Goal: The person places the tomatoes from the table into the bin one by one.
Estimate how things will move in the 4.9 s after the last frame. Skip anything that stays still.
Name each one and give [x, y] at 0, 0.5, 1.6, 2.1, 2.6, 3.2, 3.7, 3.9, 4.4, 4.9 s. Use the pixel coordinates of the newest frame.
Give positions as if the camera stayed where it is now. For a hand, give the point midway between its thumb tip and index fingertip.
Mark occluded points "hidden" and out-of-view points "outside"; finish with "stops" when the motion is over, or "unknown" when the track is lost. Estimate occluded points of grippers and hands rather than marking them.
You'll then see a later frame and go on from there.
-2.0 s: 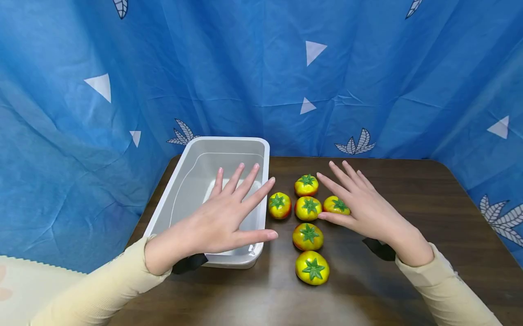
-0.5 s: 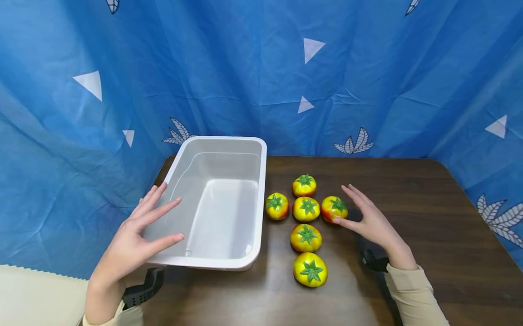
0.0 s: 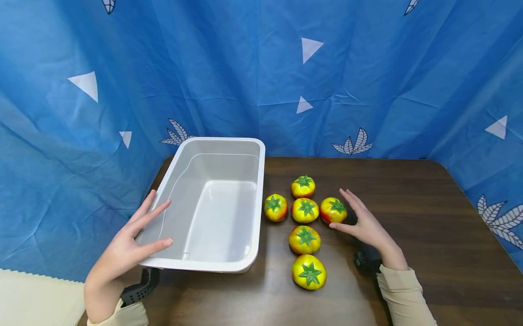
yellow-red tomato: [333, 211] [333, 211] hidden [332, 208] [322, 203] [305, 199] [286, 203] [279, 207] [260, 215] [212, 218]

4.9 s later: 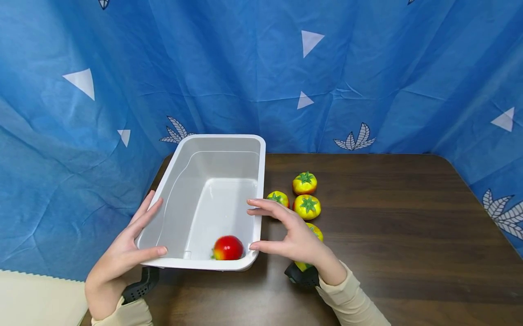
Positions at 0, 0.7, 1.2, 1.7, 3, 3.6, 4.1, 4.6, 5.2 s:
yellow-red tomato: [307, 207] [307, 207] [307, 207] [307, 207] [306, 207] [306, 206] [308, 198] [308, 193] [308, 193]
right hand: [249, 226] [282, 209] [305, 195] [319, 189] [311, 205] [311, 205] [314, 197] [316, 192] [314, 192]

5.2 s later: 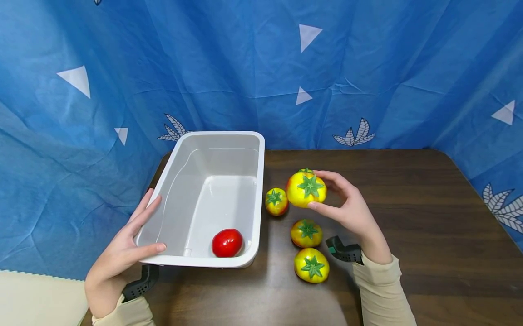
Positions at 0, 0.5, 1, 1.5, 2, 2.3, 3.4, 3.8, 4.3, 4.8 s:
yellow-red tomato: [306, 189] [288, 198] [267, 211] [254, 218] [247, 221] [234, 240] stops
right hand: [313, 189] [296, 197] [272, 212] [261, 220] [256, 226] [257, 227] [291, 217] [296, 222] [297, 230] [297, 233]

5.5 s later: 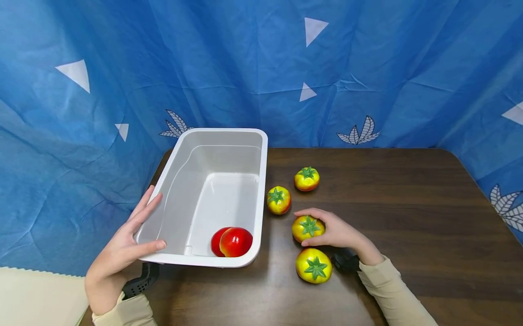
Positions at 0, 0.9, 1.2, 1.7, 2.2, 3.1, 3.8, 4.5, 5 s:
yellow-red tomato: [308, 229] [306, 219] [299, 217] [285, 218] [269, 221] [249, 230] [199, 207] stops
right hand: [299, 230] [295, 219] [287, 217] [274, 216] [257, 216] [247, 222] [251, 232] [271, 238] [283, 260]

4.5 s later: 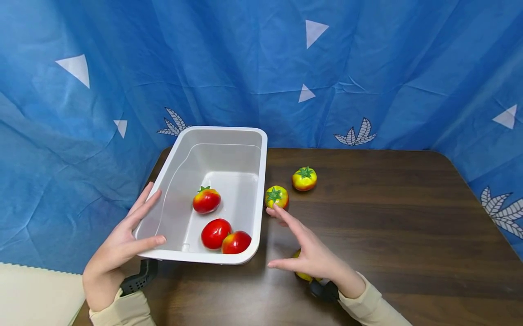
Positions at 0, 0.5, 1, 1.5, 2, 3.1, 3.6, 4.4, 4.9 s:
yellow-red tomato: [303, 268] [303, 268] [303, 268] [306, 262] [306, 263] [308, 238] [291, 224] [262, 214] [239, 216]
right hand: [270, 236] [282, 258] [292, 265] [292, 268] [291, 267] [291, 236] [275, 225] [243, 215] [219, 217]

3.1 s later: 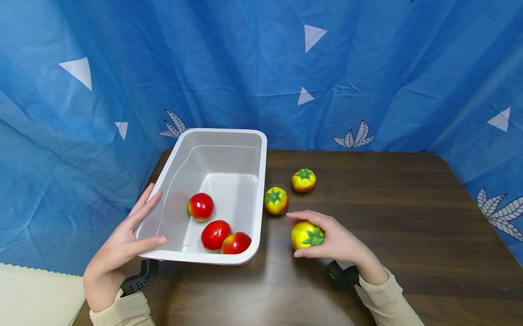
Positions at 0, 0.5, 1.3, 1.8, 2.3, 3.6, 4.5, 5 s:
yellow-red tomato: [308, 236] [292, 223] [263, 213] [241, 216] [192, 238] stops
right hand: [291, 236] [275, 225] [243, 215] [220, 217] [229, 218] [267, 192] [271, 187] [272, 190]

